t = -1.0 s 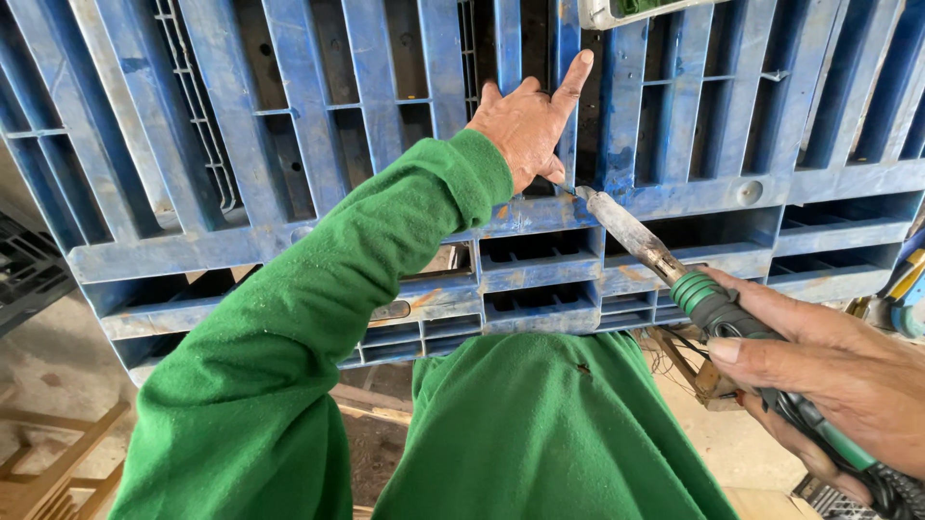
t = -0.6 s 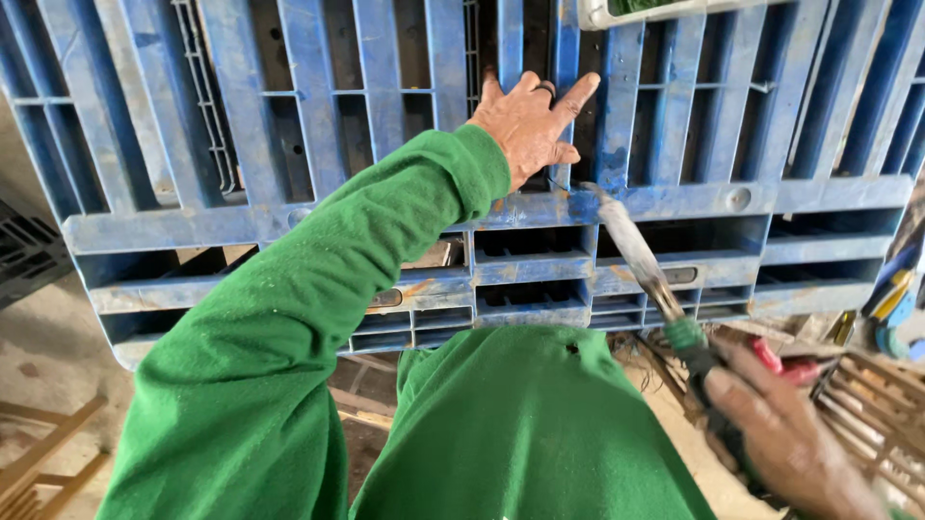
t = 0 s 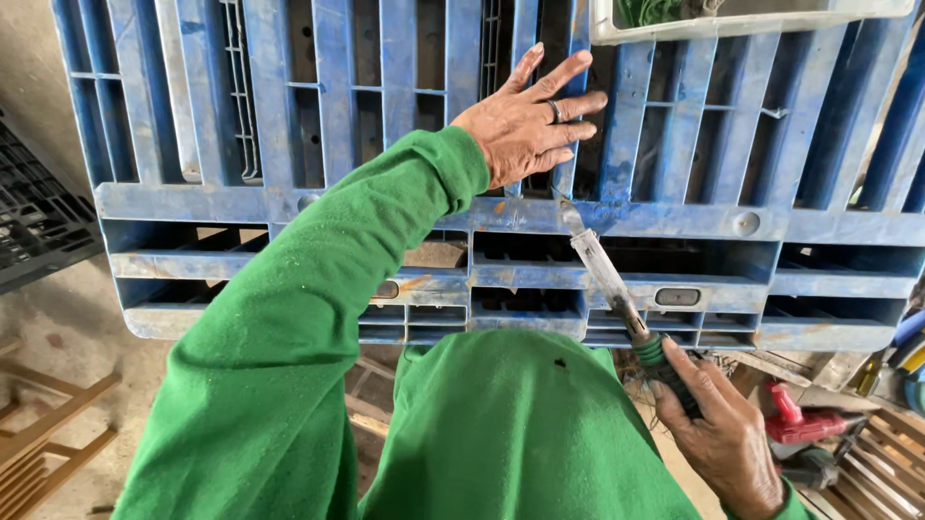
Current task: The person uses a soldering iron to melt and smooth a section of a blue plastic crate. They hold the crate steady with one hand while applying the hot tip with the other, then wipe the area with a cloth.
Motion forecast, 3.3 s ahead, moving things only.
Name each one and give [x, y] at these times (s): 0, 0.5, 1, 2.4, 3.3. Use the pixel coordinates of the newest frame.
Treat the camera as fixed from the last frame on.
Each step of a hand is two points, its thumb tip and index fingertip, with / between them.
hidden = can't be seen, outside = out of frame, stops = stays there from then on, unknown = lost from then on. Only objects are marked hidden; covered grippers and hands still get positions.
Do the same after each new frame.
green and black soldering iron: [637, 331] [641, 309] [644, 310] [651, 313] [652, 293]
left hand: [569, 154]/[594, 126] [576, 147]/[572, 143] [588, 146]/[569, 138] [582, 141]/[569, 142] [578, 142]/[575, 117]
right hand: [656, 390]/[672, 335] [661, 366]/[673, 309] [665, 359]/[694, 306] [669, 361]/[688, 315] [676, 340]/[683, 293]

